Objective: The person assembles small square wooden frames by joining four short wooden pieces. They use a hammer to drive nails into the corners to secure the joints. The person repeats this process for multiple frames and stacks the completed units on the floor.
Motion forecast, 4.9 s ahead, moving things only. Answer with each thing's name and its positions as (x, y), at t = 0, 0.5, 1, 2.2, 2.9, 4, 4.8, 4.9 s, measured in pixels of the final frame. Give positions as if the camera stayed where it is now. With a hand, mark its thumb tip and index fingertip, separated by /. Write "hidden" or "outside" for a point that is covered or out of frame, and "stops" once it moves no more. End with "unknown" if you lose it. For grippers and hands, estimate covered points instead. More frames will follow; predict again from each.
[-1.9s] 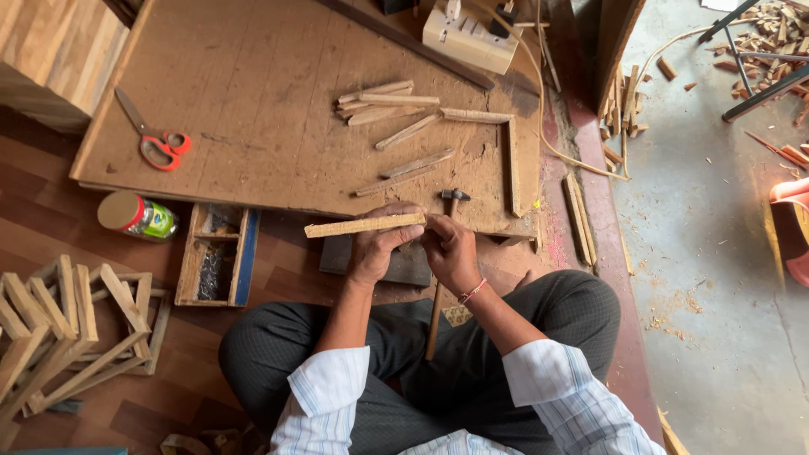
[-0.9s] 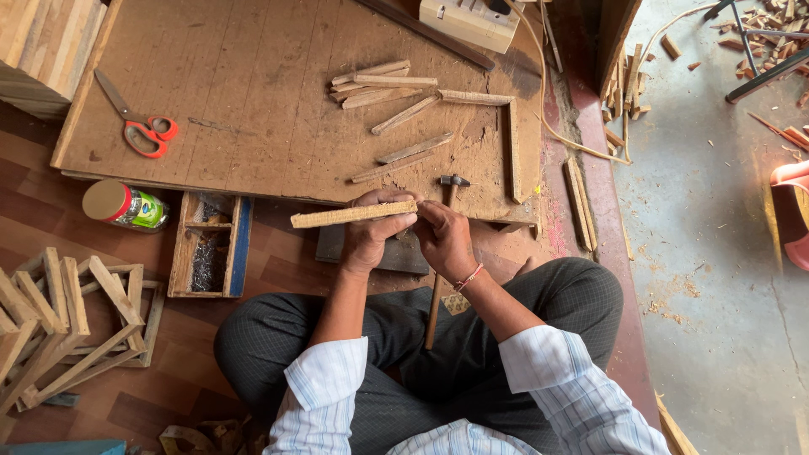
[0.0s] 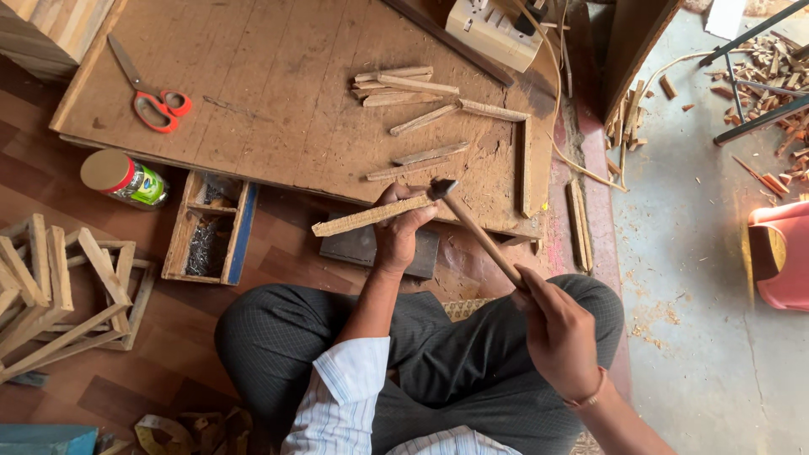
hammer with wooden handle: (490, 248) (481, 247) (515, 249) (466, 259) stops
wooden frame piece: (372, 216) (368, 217) (372, 216) (414, 185) (396, 200) (406, 207) (399, 212) (397, 217)
L-shaped wooden piece: (525, 135) (525, 135) (525, 135) (531, 133) (421, 250) (422, 247) (383, 236) (377, 236)
left hand: (426, 208)/(421, 204) (425, 208)/(423, 197) (428, 210)/(423, 202) (411, 193)/(399, 170) (370, 187)/(363, 185) (381, 204)/(375, 196) (444, 234)/(446, 217) (441, 228)/(445, 217)
right hand: (521, 300)/(523, 273) (520, 295)/(518, 265) (525, 297)/(523, 271) (538, 177)/(540, 175) (461, 240)/(471, 228) (457, 220)/(456, 201) (448, 231)/(451, 208) (444, 241)/(448, 217)

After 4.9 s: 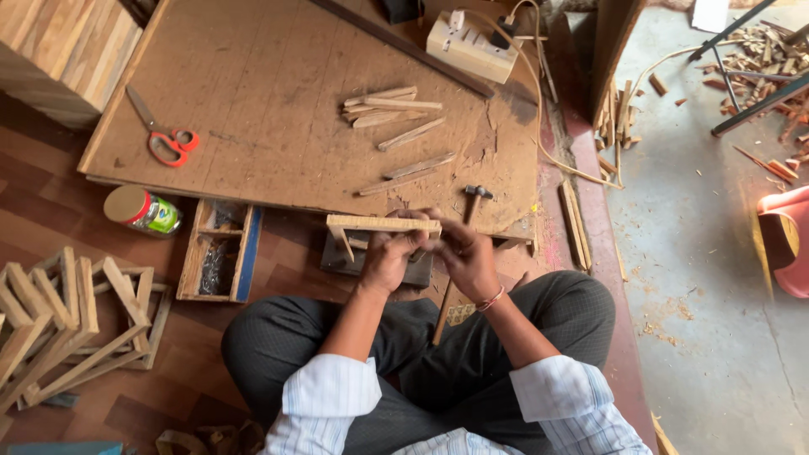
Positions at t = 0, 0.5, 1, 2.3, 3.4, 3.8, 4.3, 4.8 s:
hammer with wooden handle: (456, 263) (456, 263) (456, 263) (491, 268) (480, 269) (495, 249) (475, 251) (475, 251)
wooden frame piece: (383, 225) (380, 232) (379, 233) (379, 236) (371, 238) (372, 237) (387, 225) (392, 229)
L-shaped wooden piece: (368, 245) (362, 245) (369, 246) (362, 256) (356, 260) (357, 262) (421, 260) hidden
left hand: (422, 232)/(427, 221) (431, 242)/(430, 226) (431, 240)/(435, 225) (432, 232)/(428, 225) (426, 232)/(422, 223) (426, 232)/(424, 222) (387, 207)/(390, 201) (436, 256)/(432, 239)
right hand: (430, 245)/(433, 222) (428, 247)/(432, 243) (429, 248)/(431, 242) (518, 318)/(519, 291) (503, 313)/(506, 289) (507, 302)/(510, 287) (454, 262)/(482, 237) (435, 257)/(438, 238)

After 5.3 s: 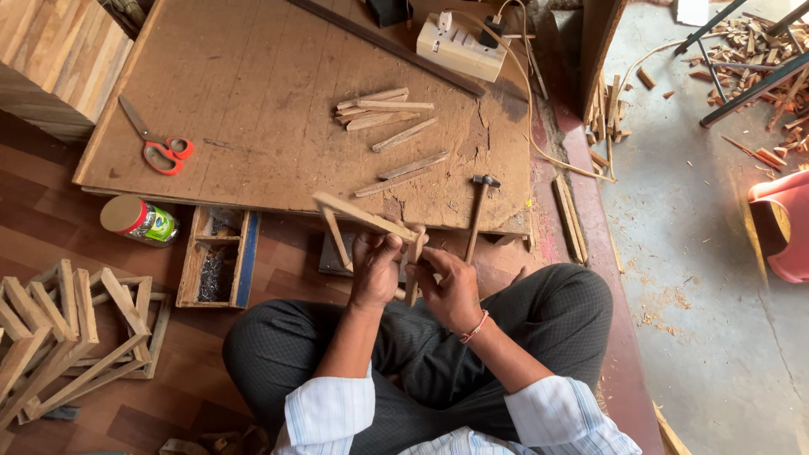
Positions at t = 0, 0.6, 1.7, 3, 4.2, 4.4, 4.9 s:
hammer with wooden handle: (471, 246) (471, 246) (471, 246) (475, 258) (491, 245) (479, 237) (462, 240)
wooden frame piece: (369, 225) (367, 236) (367, 237) (366, 245) (366, 240) (358, 240) (50, 219)
left hand: (396, 240)/(400, 226) (416, 247)/(416, 226) (418, 243)/(415, 228) (417, 234)/(410, 232) (418, 230)/(416, 218) (426, 211)/(431, 203) (90, 277)/(49, 257)
right hand: (411, 267)/(414, 249) (421, 247)/(419, 234) (421, 250)/(420, 243) (515, 310)/(513, 284) (510, 305)/(502, 293) (480, 274)/(473, 264) (461, 269)/(455, 259)

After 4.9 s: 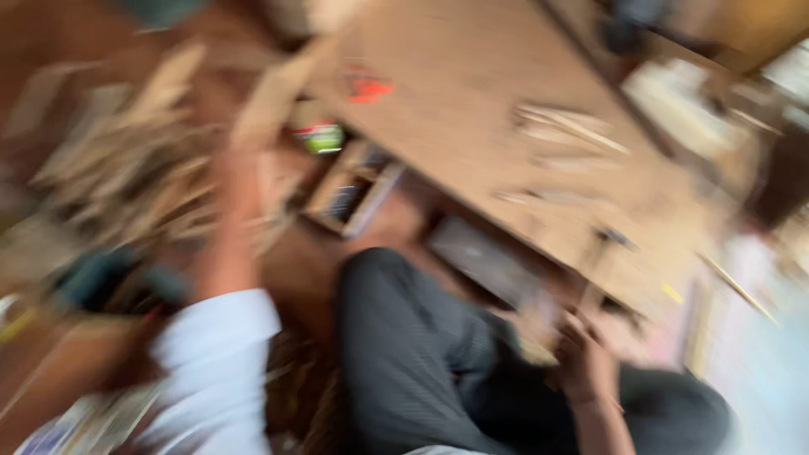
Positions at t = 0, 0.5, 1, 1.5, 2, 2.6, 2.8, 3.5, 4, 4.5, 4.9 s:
hammer with wooden handle: (587, 291) (570, 298) stops
short wooden strip: (576, 162) (576, 162) (576, 162) (579, 163) (639, 189) (678, 282) (660, 283) (492, 228) (498, 241) stops
long wooden strip: hidden hidden hidden hidden (714, 308) (736, 318) (796, 344) (565, 265) (555, 264) (547, 267) (549, 267)
left hand: (279, 153)/(262, 123) (244, 159)/(232, 152) (556, 181)/(556, 156) (557, 173)/(554, 159) (605, 223)/(615, 226) (677, 323)/(686, 313) (682, 326)/(689, 309) (544, 260)/(542, 244) (549, 265)/(555, 247) stops
right hand: (569, 317)/(566, 305) (562, 312)/(582, 303) (755, 383)/(761, 383) (652, 332)/(688, 322) (682, 345)/(710, 343) (738, 361)/(750, 358) outside (550, 268)/(562, 264) (539, 270)/(550, 260) stops

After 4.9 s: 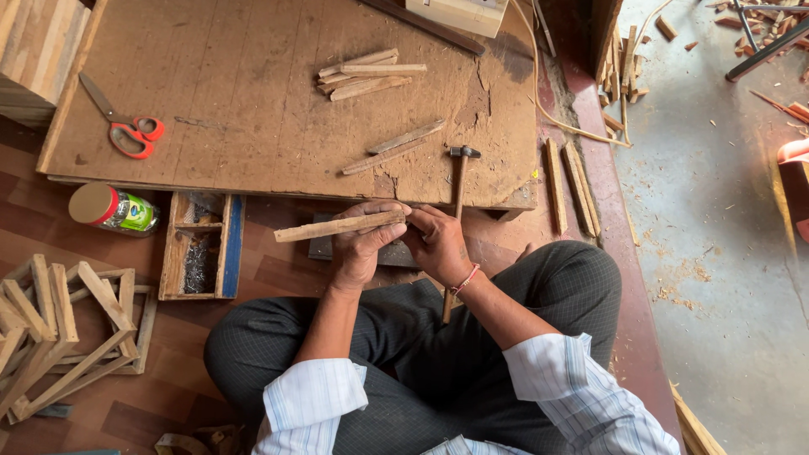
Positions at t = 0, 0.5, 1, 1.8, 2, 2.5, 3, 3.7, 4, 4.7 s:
hammer with wooden handle: (455, 233) (455, 233) (474, 223) (484, 248) (523, 243) (483, 251) (451, 249) (429, 254) stops
short wooden strip: (339, 226) (344, 224) (355, 224) (356, 223) (353, 225) (354, 227) (302, 217) (422, 88) (437, 98) (437, 98)
long wooden strip: (408, 221) (412, 218) hidden hidden hidden hidden (377, 248) (483, 127) (488, 145) (488, 145)
short wooden strip: (365, 87) (365, 87) (365, 87) (365, 87) (365, 87) (365, 87) (365, 87) (365, 87) (354, 89) (361, 130)
left hand: (399, 228)/(398, 208) (401, 226)/(402, 212) (410, 219)/(408, 209) (408, 220)/(408, 206) (407, 216)/(405, 204) (406, 218)/(406, 205) (361, 204)/(355, 194) (376, 154)/(378, 154) (361, 97)/(353, 71) (357, 130)/(359, 133)
right hand: (400, 231)/(397, 213) (402, 235)/(399, 216) (473, 252)/(460, 247) (513, 306)/(515, 277) (527, 297)/(531, 272) (509, 298)/(512, 276) (447, 259)/(438, 261) (488, 181)/(497, 182) (481, 181)/(500, 172) (578, 204)/(577, 210)

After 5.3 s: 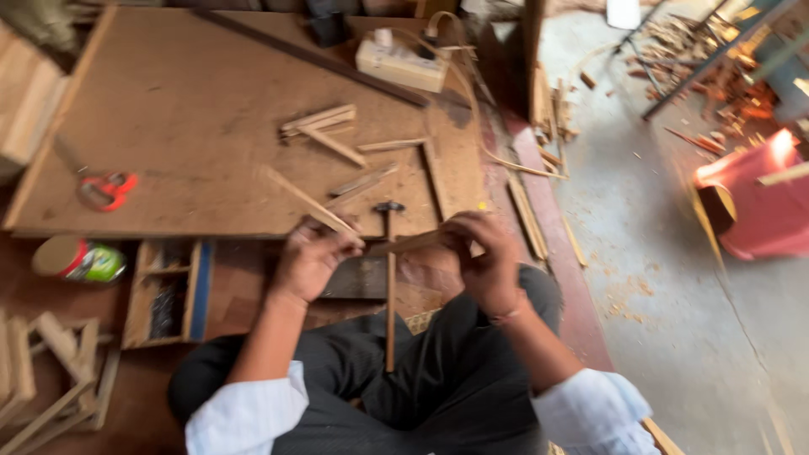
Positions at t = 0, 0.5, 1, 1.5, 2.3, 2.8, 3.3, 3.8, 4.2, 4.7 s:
hammer with wooden handle: (391, 284) (391, 284) (391, 284) (391, 284) (391, 284) (390, 283) (436, 247) (434, 260) (444, 256) (434, 252)
short wooden strip: (313, 206) (307, 263) (313, 252) (296, 250) (299, 247) (305, 249) (320, 245) stops
long wooden strip: (415, 240) (380, 241) (383, 245) (365, 250) (366, 246) hidden hidden hidden hidden hidden
left hand: (344, 236)/(345, 222) (353, 257)/(352, 239) (363, 249)/(364, 236) (349, 248)/(349, 234) (351, 242)/(352, 230) (358, 231)/(351, 229) (370, 227)/(363, 227) (368, 229)/(365, 224) (370, 230)/(367, 221) (368, 232)/(364, 228)
right hand: (455, 237)/(450, 223) (366, 254)/(368, 234) (364, 255)/(366, 245) (366, 253)/(365, 232) (364, 250)/(361, 237) (386, 275)/(382, 278) (461, 287)/(457, 261) (460, 297)/(453, 271) (458, 287)/(456, 264) (449, 293)/(451, 284)

